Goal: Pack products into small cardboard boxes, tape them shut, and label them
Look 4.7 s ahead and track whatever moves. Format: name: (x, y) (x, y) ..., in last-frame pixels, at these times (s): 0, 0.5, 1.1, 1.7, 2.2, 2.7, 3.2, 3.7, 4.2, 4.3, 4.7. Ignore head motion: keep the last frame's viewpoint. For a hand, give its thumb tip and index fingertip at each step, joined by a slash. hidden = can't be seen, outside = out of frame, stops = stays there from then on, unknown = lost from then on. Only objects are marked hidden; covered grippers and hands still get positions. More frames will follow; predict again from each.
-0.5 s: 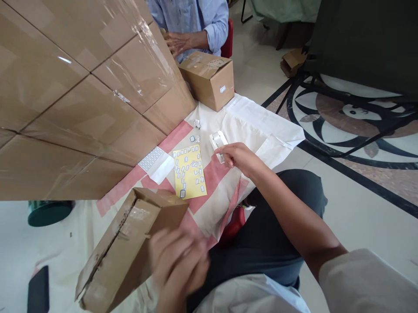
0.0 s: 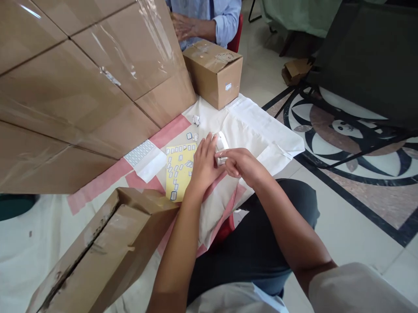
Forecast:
left hand: (228, 162)/(217, 135) (228, 159)/(216, 136) (227, 159)/(213, 135) (227, 157)/(226, 148) (219, 156)/(229, 150) (223, 155)/(228, 150) (231, 159)/(215, 136) (234, 161)/(212, 135) stops
right hand: (221, 155)/(221, 162) (223, 158)/(218, 163) (225, 163)/(219, 166) (228, 161)/(223, 167) (228, 160)/(225, 169) (223, 159)/(227, 171) (228, 164)/(227, 173) (229, 168)/(229, 177) (230, 171)/(231, 181) stops

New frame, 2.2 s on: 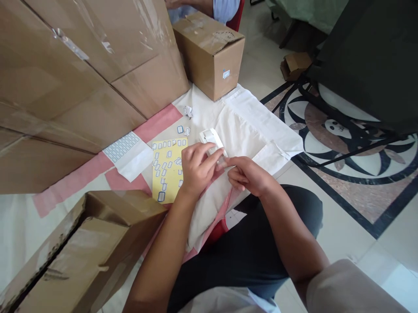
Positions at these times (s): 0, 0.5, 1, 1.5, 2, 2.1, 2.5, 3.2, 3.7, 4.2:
left hand: (214, 156)/(225, 149) (218, 155)/(225, 150) (227, 159)/(210, 131) (229, 161)/(207, 130) (229, 158)/(208, 130) (229, 159)/(208, 130) (228, 158)/(206, 129) (216, 152)/(198, 128) (212, 156)/(202, 129) (215, 158)/(205, 128)
right hand: (224, 160)/(220, 170) (219, 160)/(223, 173) (223, 165)/(223, 176) (225, 170)/(224, 180) (226, 172)/(226, 183) (225, 173)/(226, 184) (225, 174)/(228, 185) (227, 176)/(229, 186) stops

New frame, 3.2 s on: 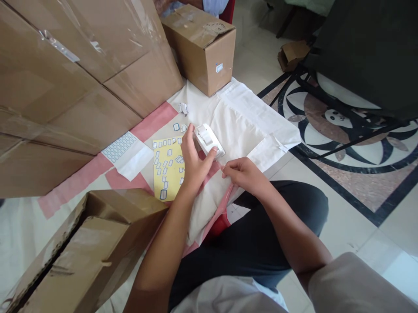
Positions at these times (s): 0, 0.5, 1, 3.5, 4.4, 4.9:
long taped cardboard box: (88, 252) (88, 252) (88, 252) (88, 252) (88, 252) (80, 271)
strip of clear tape: (219, 164) (219, 164) (219, 165) (210, 172) outside (54, 276)
right hand: (224, 171)/(226, 181) (224, 173)/(226, 182) (225, 173)/(227, 182) (209, 183)/(223, 194) outside/(117, 304) (56, 275)/(33, 267)

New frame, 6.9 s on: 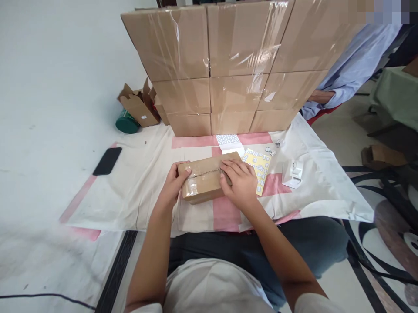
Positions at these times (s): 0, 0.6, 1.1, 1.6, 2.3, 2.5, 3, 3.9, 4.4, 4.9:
long taped cardboard box: (209, 177) (199, 165) (195, 160) stops
strip of clear tape: (206, 172) (202, 157) (198, 152) stops
small white label sticker: hidden hidden hidden hidden (265, 158) (265, 158) (266, 156) (229, 152) (225, 154) (225, 153)
left hand: (191, 171)/(185, 165) (186, 156)/(179, 152) (256, 187)/(259, 182) (266, 200)/(268, 186) (266, 199)/(268, 187) (265, 199)/(268, 187) (265, 200)/(268, 188) (264, 209)/(271, 197) (263, 206)/(271, 193) (263, 206)/(268, 193)
right hand: (221, 173)/(217, 169) (272, 169)/(268, 169) (266, 155)/(261, 154) (258, 160)/(256, 160) (263, 156)/(260, 158) (264, 155)/(261, 157) (265, 155)/(262, 157) (234, 151)/(229, 152) (231, 155)/(225, 155) (231, 156)/(224, 155)

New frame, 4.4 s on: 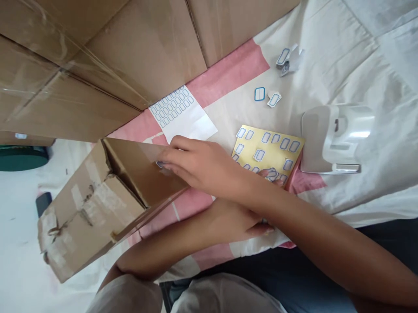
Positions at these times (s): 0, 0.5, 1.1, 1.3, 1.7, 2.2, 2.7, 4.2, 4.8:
long taped cardboard box: (108, 202) (108, 202) (108, 202) (107, 206) (105, 209) (101, 207) (101, 207) hidden outside
small white label sticker: (161, 164) (159, 162) (159, 163) (159, 165) (163, 173) (163, 172) (164, 173) hidden hidden
left hand: (271, 226)/(283, 193) (270, 227)/(278, 191) (271, 228)/(281, 195) (271, 230)/(278, 193) (270, 228)/(273, 205) (269, 227)/(273, 204) (267, 227)/(270, 210) unknown
right hand: (172, 163)/(163, 166) (174, 167)/(156, 170) (181, 166)/(160, 169) (180, 167)/(161, 174) (183, 177)/(174, 187) (182, 177)/(171, 186) (186, 173)/(172, 182) unknown

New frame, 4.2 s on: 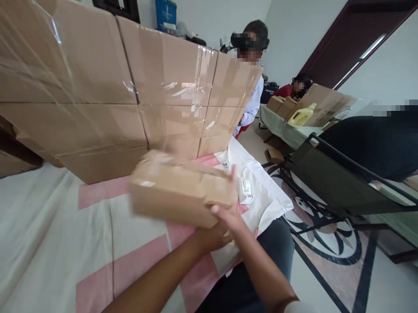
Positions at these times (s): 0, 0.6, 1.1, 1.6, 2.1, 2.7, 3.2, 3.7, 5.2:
long taped cardboard box: hidden (246, 143) (238, 136) stops
green cylindrical can: outside outside outside outside outside outside hidden (187, 232) (187, 233)
open cardboard box with flaps: (14, 156) (14, 156) (14, 156) (14, 156) outside outside (162, 226) (176, 243) (182, 235)

